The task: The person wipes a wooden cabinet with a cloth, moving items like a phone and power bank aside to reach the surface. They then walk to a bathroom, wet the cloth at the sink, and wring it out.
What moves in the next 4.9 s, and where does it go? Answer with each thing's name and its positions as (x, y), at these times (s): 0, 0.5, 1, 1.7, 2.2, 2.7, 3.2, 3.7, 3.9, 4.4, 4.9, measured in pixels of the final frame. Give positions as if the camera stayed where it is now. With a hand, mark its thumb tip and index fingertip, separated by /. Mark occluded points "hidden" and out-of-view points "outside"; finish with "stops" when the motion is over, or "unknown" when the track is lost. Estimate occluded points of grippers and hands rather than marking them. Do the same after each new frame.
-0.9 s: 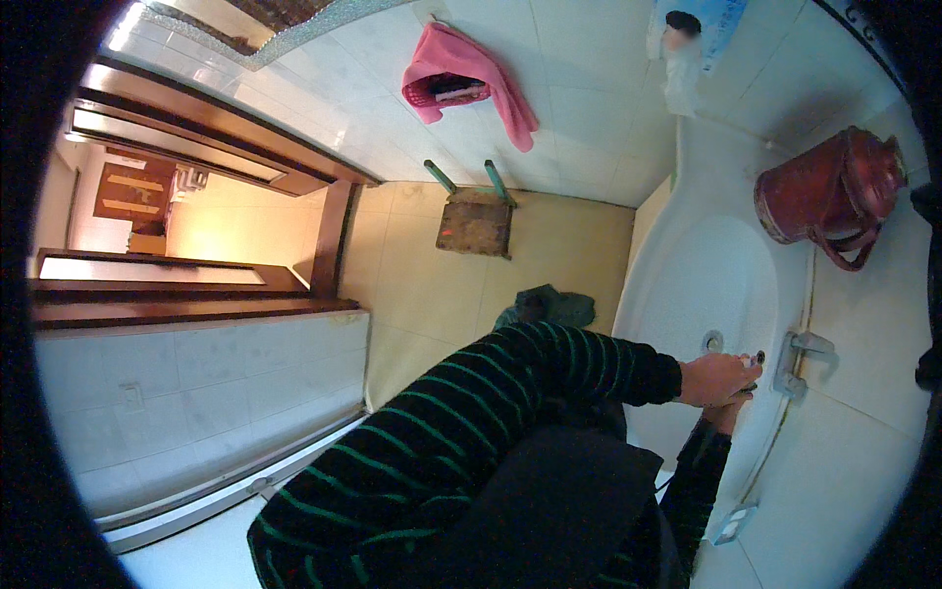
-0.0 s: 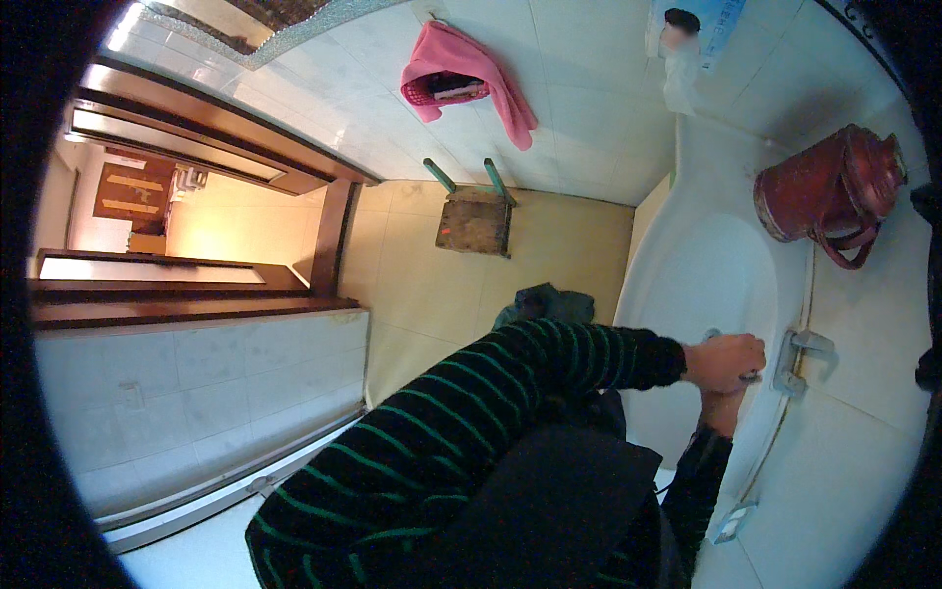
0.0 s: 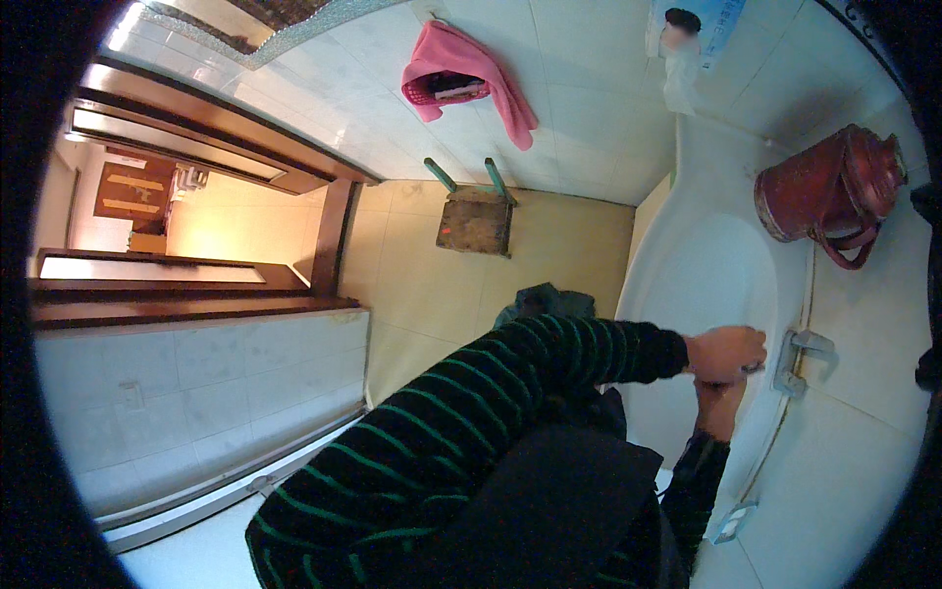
small grey-white cloth: (748, 370) (735, 363) hidden hidden (744, 370) (716, 374) (731, 345) (677, 365) (684, 359) (699, 343) (714, 357)
left hand: (753, 377)/(752, 365) (752, 350)/(749, 334) (760, 380)/(757, 376) (755, 380)/(740, 373) (740, 375)/(741, 356) (739, 370)/(729, 363) (739, 322)/(745, 315) (731, 358)/(709, 356) (723, 356)/(700, 351) (713, 338)/(708, 331) (727, 360)/(708, 350)
right hand: (742, 358)/(729, 352) (732, 351)/(721, 349) (734, 365)/(727, 352) (718, 360)/(726, 346) (746, 353)/(738, 341) (712, 362)/(708, 363) (712, 367)/(725, 352) (690, 343)/(696, 332) (682, 335)/(690, 331) (693, 359)/(694, 352) (725, 345)/(711, 338)

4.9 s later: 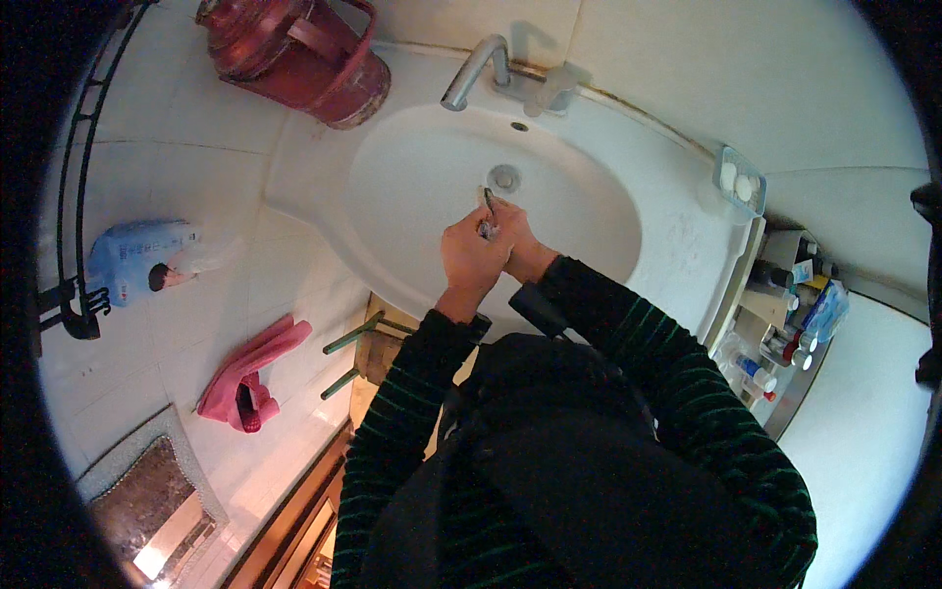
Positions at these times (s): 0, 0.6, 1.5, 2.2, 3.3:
small grey-white cloth: (487, 218) (474, 239) (502, 217) (464, 199) (485, 206)
left hand: (492, 203)/(481, 220) (449, 195)/(451, 203) (501, 192)/(485, 215) (446, 180)/(462, 172) (466, 191)/(463, 190)
right hand: (471, 207)/(467, 217) (474, 225)/(463, 236) (470, 217)/(477, 202) (503, 192)/(482, 198) (510, 178)/(499, 177)

